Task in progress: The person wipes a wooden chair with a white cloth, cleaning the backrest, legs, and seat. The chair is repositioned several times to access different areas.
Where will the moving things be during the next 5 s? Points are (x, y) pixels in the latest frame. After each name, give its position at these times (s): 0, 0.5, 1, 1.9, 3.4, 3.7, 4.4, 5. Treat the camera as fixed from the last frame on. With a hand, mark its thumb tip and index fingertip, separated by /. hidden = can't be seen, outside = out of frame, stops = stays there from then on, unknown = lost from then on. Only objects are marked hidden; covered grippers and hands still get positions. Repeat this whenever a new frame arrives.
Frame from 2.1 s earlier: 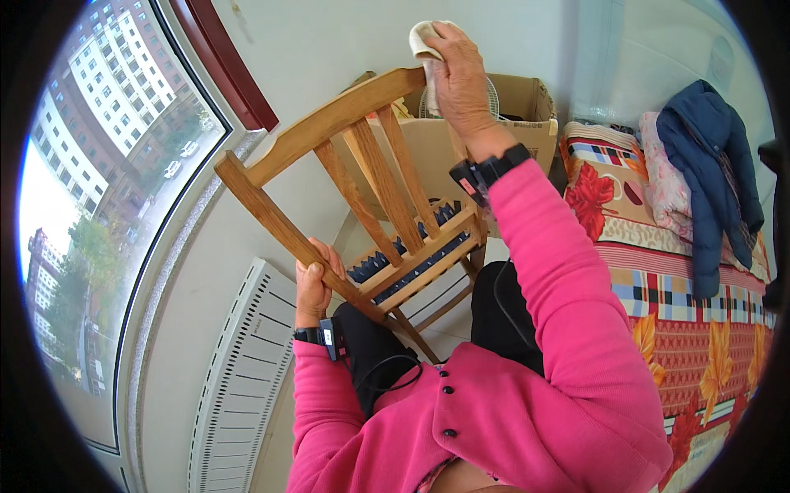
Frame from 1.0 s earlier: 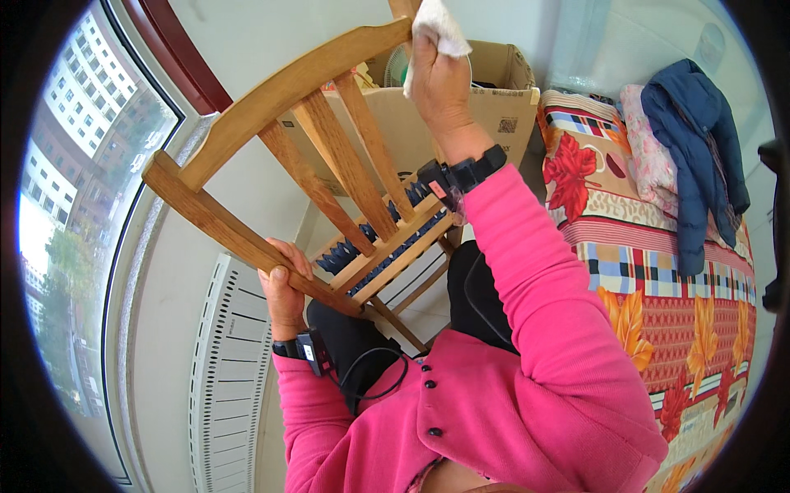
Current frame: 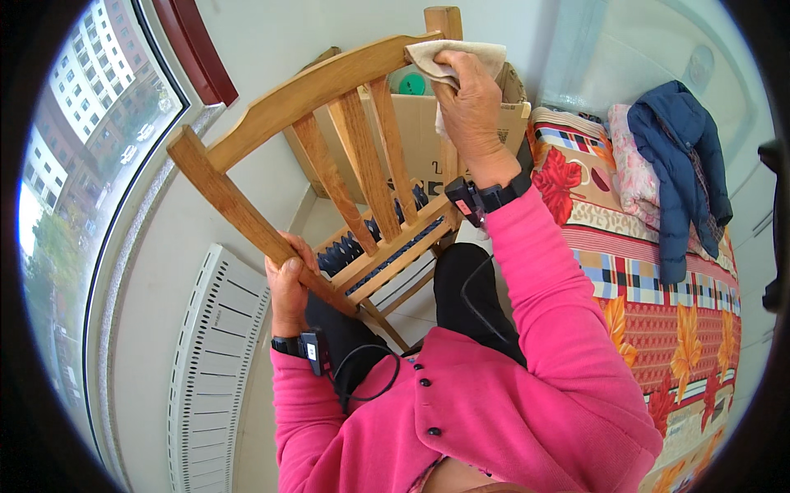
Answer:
wooden chair with slatted back: (370, 191) (377, 195) (383, 197) (388, 197) (382, 205) (382, 204) (383, 188) (385, 194)
white cloth: (449, 58) (443, 115) (445, 178) (473, 180) (477, 194) (468, 225) (472, 150) (421, 176)
right hand: (438, 70)/(442, 58) (430, 118)/(431, 106) (444, 178)/(443, 166) (482, 178)/(481, 165) (473, 186)/(466, 186) (466, 218)/(464, 225) (480, 138)/(475, 127) (427, 179)/(426, 179)

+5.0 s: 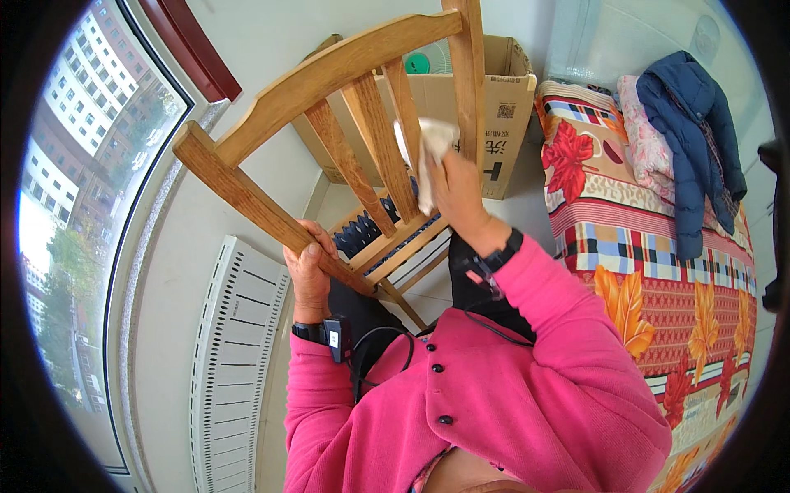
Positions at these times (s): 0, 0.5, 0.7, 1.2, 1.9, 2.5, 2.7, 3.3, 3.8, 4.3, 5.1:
wooden chair with slatted back: (390, 173) (403, 181) (399, 180) (398, 182) (392, 178) (395, 180) (394, 181) (391, 187) (395, 178) (392, 178) (391, 183)
white cloth: (426, 153) (436, 126) (410, 105) (420, 93) (417, 149) (438, 212) (416, 151) (424, 187) (447, 216) (425, 132) (396, 135)
left hand: (313, 245)/(315, 230) (337, 238)/(332, 225) (338, 234)/(331, 224) (339, 232)/(332, 222) (319, 248)/(321, 233) stops
right hand: (432, 156)/(431, 156) (438, 123)/(436, 107) (413, 96)/(409, 84) (408, 81)/(422, 59) (418, 157)/(426, 124) (428, 191)/(445, 184) (414, 126)/(439, 125) (420, 160)/(433, 157) (443, 196)/(457, 192) (443, 86)/(458, 82) (405, 123)/(401, 100)

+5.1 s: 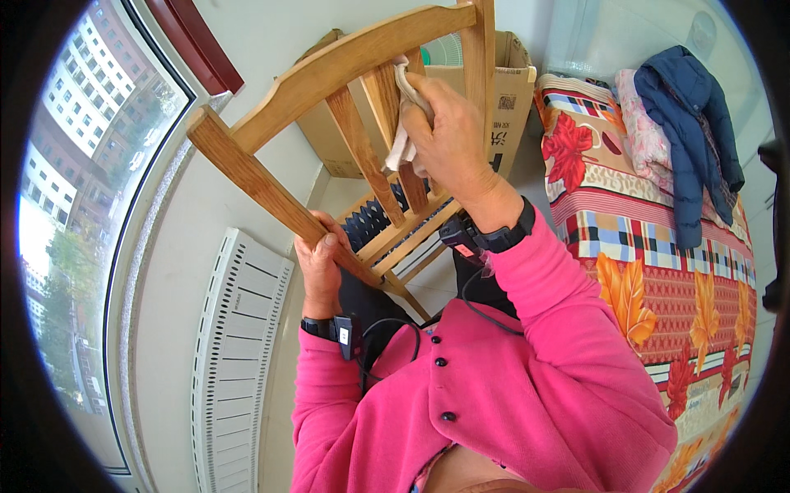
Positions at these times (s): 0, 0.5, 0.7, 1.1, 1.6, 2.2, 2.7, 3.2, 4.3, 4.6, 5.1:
wooden chair with slatted back: (397, 166) (398, 164) (402, 164) (399, 168) (401, 181) (398, 183) (397, 187) (400, 174) (400, 174) (398, 171) (400, 179)
white cloth: (405, 117) (429, 219) (422, 215) (427, 217) (380, 131) (404, 199) (390, 159) (422, 220) (415, 257) (387, 215) (387, 191)
right hand: (414, 105)/(409, 83) (434, 205)/(433, 194) (428, 188)/(425, 177) (434, 196)/(431, 183) (374, 104)/(384, 91) (404, 186)/(412, 176) (390, 133)/(402, 121) (424, 194)/(431, 189) (407, 216)/(406, 214) (399, 188)/(395, 177) (389, 171)/(398, 165)

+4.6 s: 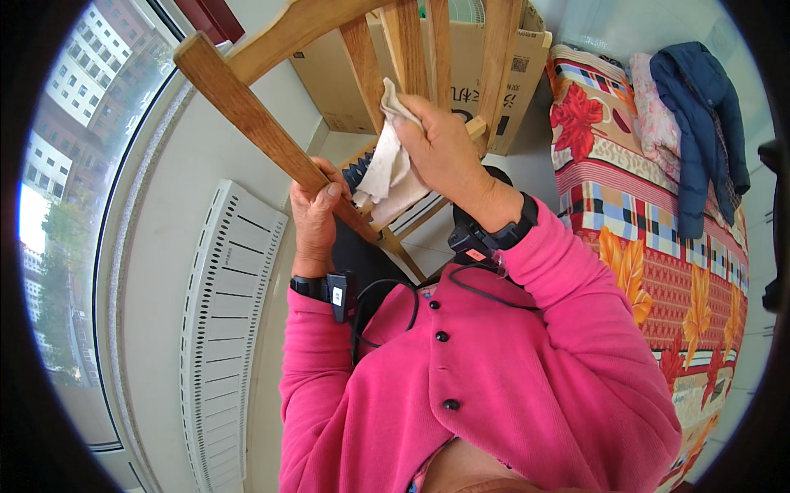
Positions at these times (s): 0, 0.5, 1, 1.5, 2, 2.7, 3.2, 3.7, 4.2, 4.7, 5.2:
wooden chair with slatted back: (405, 113) (407, 122) (409, 136) (410, 120) (405, 121) (411, 109) (414, 110) (412, 108) (406, 112) (406, 116) (410, 104)
white cloth: (390, 160) (393, 130) (347, 90) (389, 197) (387, 191) (292, 147) (359, 221) (330, 202) (240, 134) (381, 188) (400, 233)
left hand: (337, 184)/(330, 169) (340, 179)/(336, 167) (344, 179)/(334, 163) (342, 183)/(333, 164) (336, 185)/(335, 168) (218, 153)/(239, 108) (223, 146)/(224, 100) (240, 151)/(244, 107) (206, 184)/(259, 120) (198, 179)/(257, 108) (260, 153)/(272, 117)
right hand: (405, 132)/(401, 121) (397, 108)/(408, 104) (346, 54)/(374, 38) (391, 172)/(410, 162) (387, 162)/(404, 148) (278, 106)/(270, 93) (359, 219)/(344, 192) (337, 196)/(320, 156) (250, 122)/(223, 107) (361, 232)/(357, 228) (392, 205)/(384, 199)

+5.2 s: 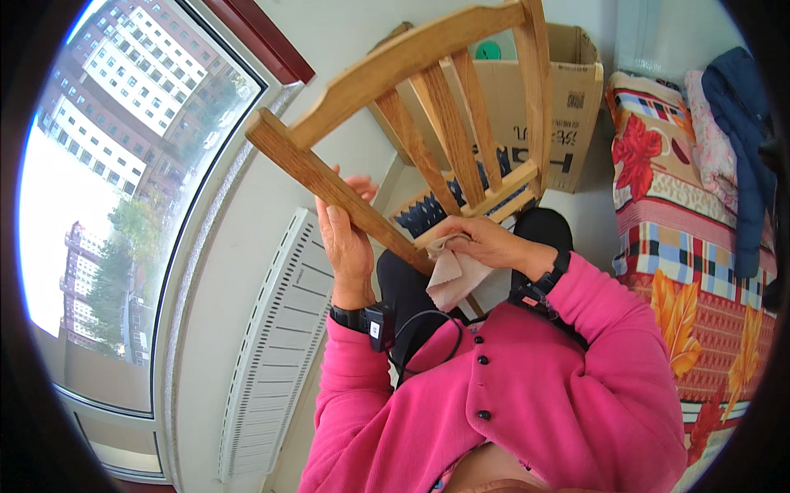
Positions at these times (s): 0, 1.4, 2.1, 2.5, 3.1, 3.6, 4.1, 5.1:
wooden chair with slatted back: (457, 158) (449, 173) (445, 178) (451, 175) (443, 179) (441, 178) (443, 178) (433, 184)
white cloth: (453, 272) (409, 57) (323, 119) (453, 34) (389, 67) (335, 109) (482, 29) (439, 51)
left hand: (325, 201)/(337, 167) (334, 208)/(361, 183) (343, 207)/(366, 183) (348, 206)/(369, 178) (355, 202)/(374, 180) (355, 202)/(374, 180) (358, 202)/(377, 184) (364, 199)/(378, 182)
right hand: (447, 247)/(440, 240) (406, 53)/(411, 25) (323, 126)/(316, 108) (462, 13)/(458, 6) (400, 51)/(393, 36) (346, 121)/(320, 102) (496, 22)/outside (455, 42)/(441, 15)

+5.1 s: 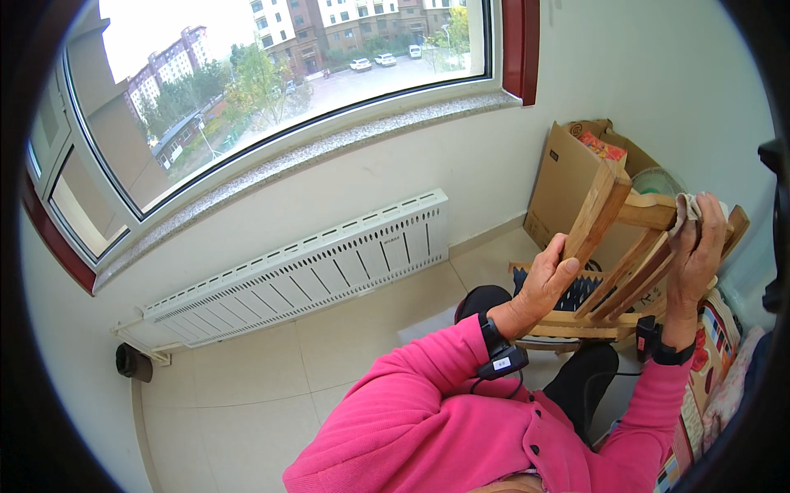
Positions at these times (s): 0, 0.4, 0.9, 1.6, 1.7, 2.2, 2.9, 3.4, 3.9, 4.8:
wooden chair with slatted back: (620, 286) (623, 286) (626, 284) (607, 274) (607, 274) (610, 280) (615, 275) (621, 268) (626, 264) (617, 260)
white cloth: (685, 213) (666, 216) (670, 224) (689, 240) (689, 241) (695, 241) (685, 238) (675, 223) (710, 226) (710, 218)
left hand: (578, 257)/(577, 248) (584, 270)/(574, 252) (573, 285)/(588, 263) (569, 296)/(591, 292) (568, 298)/(587, 296) (572, 299)/(590, 296) (567, 307)/(600, 283) (592, 296)/(597, 237) (596, 276)/(589, 233) (604, 262)/(592, 229)
right hand: (696, 218)/(702, 195) (673, 214)/(679, 195) (677, 229)/(679, 210) (690, 255)/(693, 233) (696, 259)/(695, 235) (696, 255)/(699, 238) (684, 252)/(691, 230) (669, 234)/(682, 217) (717, 233)/(717, 215) (715, 226)/(719, 206)

